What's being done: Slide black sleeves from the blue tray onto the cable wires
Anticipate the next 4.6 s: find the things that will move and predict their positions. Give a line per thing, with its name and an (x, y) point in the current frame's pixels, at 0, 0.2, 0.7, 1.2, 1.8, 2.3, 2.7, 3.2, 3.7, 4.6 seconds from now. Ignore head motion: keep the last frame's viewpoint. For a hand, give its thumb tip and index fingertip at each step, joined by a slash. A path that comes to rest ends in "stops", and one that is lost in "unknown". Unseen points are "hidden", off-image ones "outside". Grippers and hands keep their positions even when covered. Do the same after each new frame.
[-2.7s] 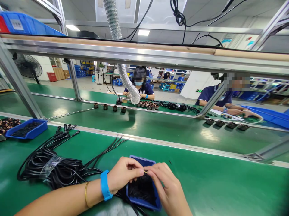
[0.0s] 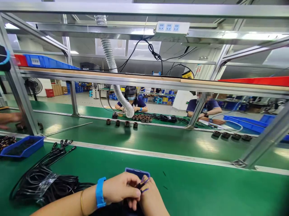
bundle of black cables: (54, 186) (56, 186) (59, 183) stops
left hand: (147, 197)/(140, 194) (142, 178)/(140, 181) (136, 182)/(135, 181) (138, 184)/(136, 183) (137, 182)/(134, 184) (138, 182)/(135, 185) (137, 180)/(135, 182) (138, 184)/(136, 186) (137, 184)/(135, 185) (134, 184)/(135, 181)
right hand: (134, 184)/(133, 190) (136, 184)/(134, 191) (146, 179)/(143, 182) (145, 182)/(141, 183) (147, 181)/(143, 182) (147, 182)/(142, 181) (145, 183)/(141, 184) (144, 183)/(141, 184) (147, 180)/(143, 173) (141, 181)/(139, 183)

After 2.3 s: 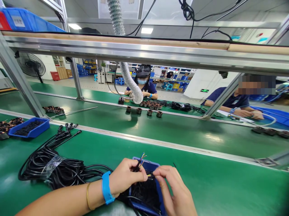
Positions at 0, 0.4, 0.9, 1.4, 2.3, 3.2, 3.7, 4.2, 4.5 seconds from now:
bundle of black cables: (62, 170) (63, 169) (63, 169) (63, 170) (62, 171) (74, 170) (82, 170) (59, 172) (60, 171)
right hand: (159, 177)/(154, 176) (158, 178)/(153, 179) (156, 177)/(152, 177) (161, 175)/(156, 168) (154, 176)/(151, 178) (151, 183)/(143, 179) (142, 182)/(143, 180) (151, 173)/(148, 175) (157, 173)/(155, 175)

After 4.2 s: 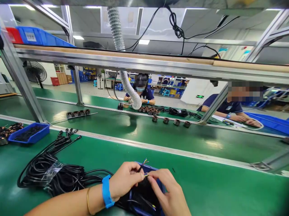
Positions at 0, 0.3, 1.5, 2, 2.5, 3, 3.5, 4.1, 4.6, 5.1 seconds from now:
left hand: (145, 176)/(143, 177) (147, 177)/(144, 178) (147, 177)/(142, 180) (148, 177)/(142, 179) (147, 180)/(143, 181) (148, 180)/(144, 181) (145, 184)/(142, 173) (149, 176)/(143, 171) (151, 174)/(145, 176) (152, 176)/(146, 178)
right hand: (150, 177)/(148, 179) (156, 176)/(154, 178) (153, 174)/(151, 176) (151, 175)/(149, 177) (154, 175)/(149, 173) (154, 176)/(152, 176) (149, 179)/(146, 173) (144, 185)/(142, 190) (159, 174)/(156, 171) (161, 179)/(161, 179)

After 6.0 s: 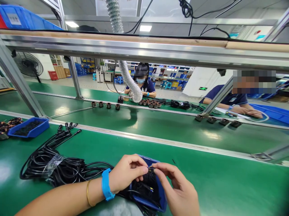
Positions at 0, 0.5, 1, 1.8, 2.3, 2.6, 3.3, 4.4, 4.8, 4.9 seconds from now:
blue tray of black sleeves: (149, 185) (149, 185) (149, 185) (149, 185) (149, 185) (149, 185) (149, 185) (149, 185) (149, 185) (145, 178)
small black sleeve: (153, 169) (154, 170) (153, 170) (155, 170) (154, 171) (152, 175) hidden hidden hidden hidden
left hand: (153, 171)/(147, 172) (152, 171)/(148, 175) (151, 173)/(149, 174) (150, 176)/(151, 177) (150, 176)/(151, 177) (149, 178)/(151, 178) (150, 176)/(149, 176) (146, 175)/(142, 168) (123, 198)/(130, 152) (115, 197)/(126, 158)
right hand: (157, 170)/(156, 168) (158, 170)/(158, 168) (156, 170)/(155, 168) (159, 170)/(161, 163) (160, 170)/(162, 158) (157, 174)/(155, 162) (153, 171)/(150, 168) (149, 171)/(149, 173) (157, 161)/(155, 156) (158, 160)/(158, 152)

